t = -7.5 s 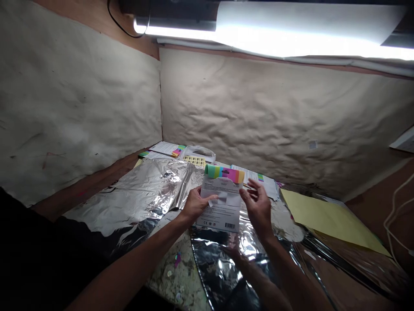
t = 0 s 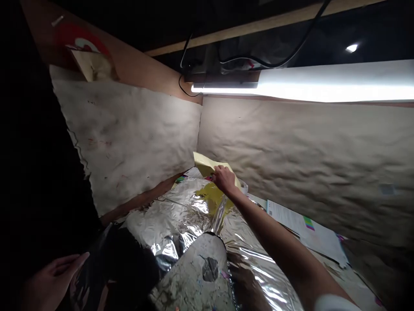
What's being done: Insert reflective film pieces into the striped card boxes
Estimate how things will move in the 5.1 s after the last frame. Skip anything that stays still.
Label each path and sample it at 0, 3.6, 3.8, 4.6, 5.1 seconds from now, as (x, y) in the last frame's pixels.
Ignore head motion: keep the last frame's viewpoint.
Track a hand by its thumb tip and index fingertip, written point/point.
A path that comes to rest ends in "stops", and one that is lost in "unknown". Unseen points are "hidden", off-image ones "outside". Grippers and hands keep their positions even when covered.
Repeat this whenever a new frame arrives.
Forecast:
yellow paper sheet: (213, 168) (314, 216) stops
silver reflective film piece: hidden (294, 305) outside outside outside
right hand: (213, 175)/(215, 170) outside outside outside outside

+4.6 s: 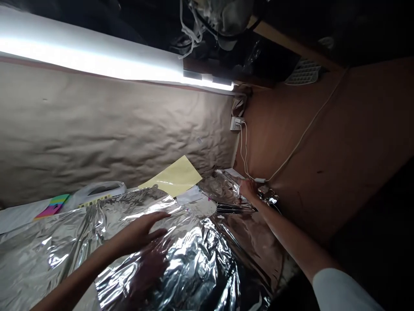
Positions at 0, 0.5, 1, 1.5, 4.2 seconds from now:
silver reflective film piece: (191, 246) (203, 250) (199, 255) (164, 245) (110, 139)
left hand: (166, 230)/(171, 215) (218, 180)/(217, 185) (196, 183)/(200, 176) (107, 224)/(105, 218) (56, 175)/(57, 187)
right hand: (238, 185)/(241, 183) (216, 223)/(209, 211) (244, 206)/(237, 195) (206, 271)/(199, 245) (171, 103)/(155, 112)

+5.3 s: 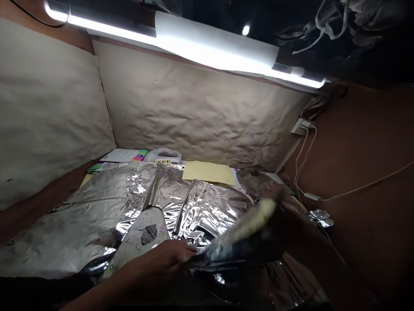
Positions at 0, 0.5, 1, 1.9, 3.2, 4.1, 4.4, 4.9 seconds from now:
silver reflective film piece: (230, 233) (210, 223) (209, 226) (195, 217) (229, 228) (232, 232) (232, 234) (235, 260)
left hand: (192, 263)/(193, 273) (185, 243)/(176, 254) (202, 195)/(197, 189) unknown

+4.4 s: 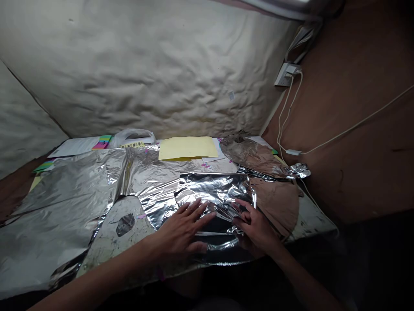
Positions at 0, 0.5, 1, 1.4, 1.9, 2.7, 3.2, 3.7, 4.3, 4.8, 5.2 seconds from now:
silver reflective film piece: (213, 206) (217, 228) (210, 215) (216, 212) (211, 210) (194, 237) (198, 208) (204, 217) (208, 242) (211, 225) (210, 224)
left hand: (203, 243)/(214, 213) (197, 289)/(213, 242) (191, 211)/(180, 215) (205, 205)/(204, 190) (210, 212)/(213, 194) (201, 218)/(207, 209) (184, 224)/(176, 198) (188, 240)/(193, 216) (187, 256)/(199, 242) (195, 221)/(197, 196) (206, 229)/(208, 206)
right hand: (234, 217)/(234, 201) (249, 265)/(237, 237) (239, 211)/(244, 223) (235, 208)/(241, 217) (220, 223)/(217, 201) (219, 267)/(198, 253) (204, 212)/(206, 208) (211, 227)/(218, 198) (226, 261)/(216, 253) (223, 218)/(229, 199) (211, 230)/(212, 205)

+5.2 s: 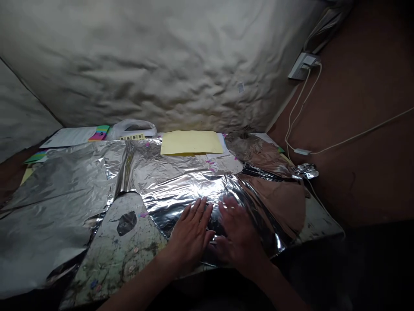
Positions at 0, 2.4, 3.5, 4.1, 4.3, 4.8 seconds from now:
silver reflective film piece: (217, 225) (261, 161) (225, 163) (232, 168) (220, 163) hidden
striped card box: hidden (206, 162) (197, 187) (190, 172) stops
left hand: (212, 229)/(214, 205) (200, 171)/(200, 172) (204, 205)/(204, 168) (199, 190)/(205, 158) (197, 190)/(204, 158) (204, 193)/(196, 153)
right hand: (218, 232)/(219, 205) (264, 164)/(267, 164) (226, 164)/(228, 164) (230, 174)/(225, 170) (217, 168)/(216, 168) (210, 170)/(218, 149)

